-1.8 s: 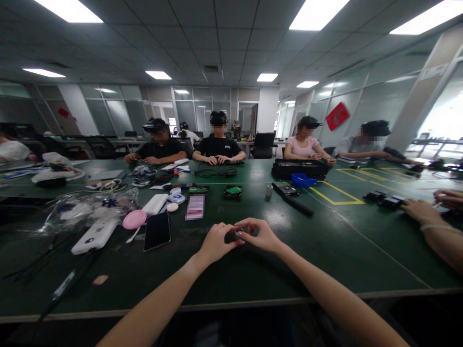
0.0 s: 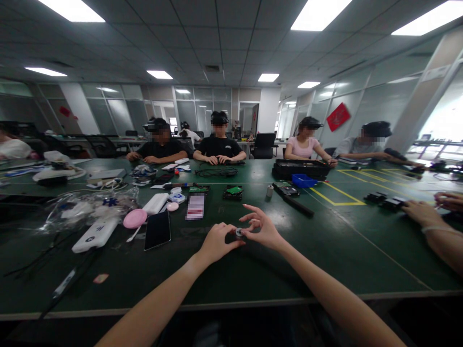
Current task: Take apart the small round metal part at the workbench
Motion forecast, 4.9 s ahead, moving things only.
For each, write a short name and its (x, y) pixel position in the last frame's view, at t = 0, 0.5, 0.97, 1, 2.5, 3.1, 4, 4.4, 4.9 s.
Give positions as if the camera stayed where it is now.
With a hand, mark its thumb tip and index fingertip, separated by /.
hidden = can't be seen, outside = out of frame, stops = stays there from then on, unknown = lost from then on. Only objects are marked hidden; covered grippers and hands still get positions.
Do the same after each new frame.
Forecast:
right hand: (244, 233)/(245, 206) (245, 232)/(247, 203) (246, 230)/(248, 203) (246, 229)/(249, 203) (253, 240)/(245, 215) (252, 237)/(248, 207) (242, 231)/(248, 200) stops

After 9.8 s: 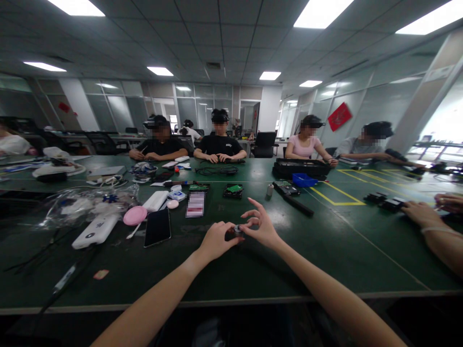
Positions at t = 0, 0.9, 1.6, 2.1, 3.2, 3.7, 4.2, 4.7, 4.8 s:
right hand: (243, 228)/(250, 200) (243, 229)/(249, 200) (243, 230)/(249, 200) (243, 227)/(252, 198) (250, 231)/(250, 205) (251, 221)/(253, 220) (251, 230)/(247, 224) (254, 237)/(245, 227) (253, 236)/(245, 226)

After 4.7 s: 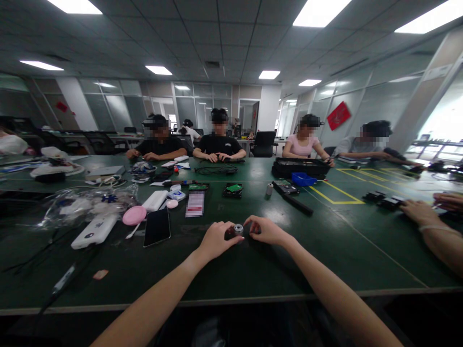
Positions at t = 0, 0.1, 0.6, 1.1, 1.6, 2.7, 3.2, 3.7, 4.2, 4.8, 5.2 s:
right hand: (253, 236)/(245, 226) (253, 235)/(245, 225) (243, 223)/(243, 212) (239, 228)/(237, 219) (241, 227)/(238, 217) (243, 224)/(241, 215) (252, 235)/(245, 222) (253, 236)/(245, 221) (252, 235)/(246, 220) (245, 227)/(244, 207) (243, 228)/(242, 210)

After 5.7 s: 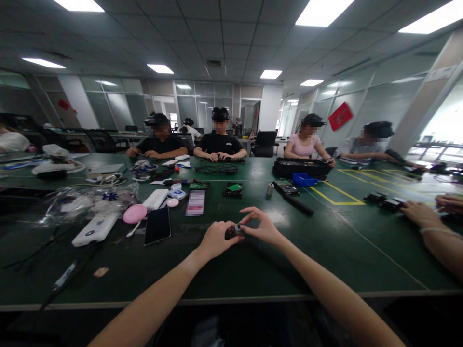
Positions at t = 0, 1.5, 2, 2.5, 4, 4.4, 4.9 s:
right hand: (243, 228)/(241, 212) (243, 227)/(243, 227) (242, 227)/(241, 225) (243, 226)/(243, 225) (242, 227)/(243, 211) stops

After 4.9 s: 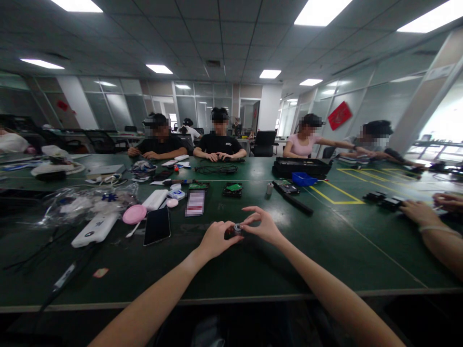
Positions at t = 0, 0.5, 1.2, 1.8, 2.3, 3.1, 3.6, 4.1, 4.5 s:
right hand: (243, 228)/(243, 210) (242, 228)/(242, 211) (242, 226)/(244, 209) (243, 226)/(244, 210) (243, 228)/(242, 210) (244, 225)/(249, 201) (252, 236)/(247, 212) (250, 230)/(248, 206) (244, 226)/(246, 203)

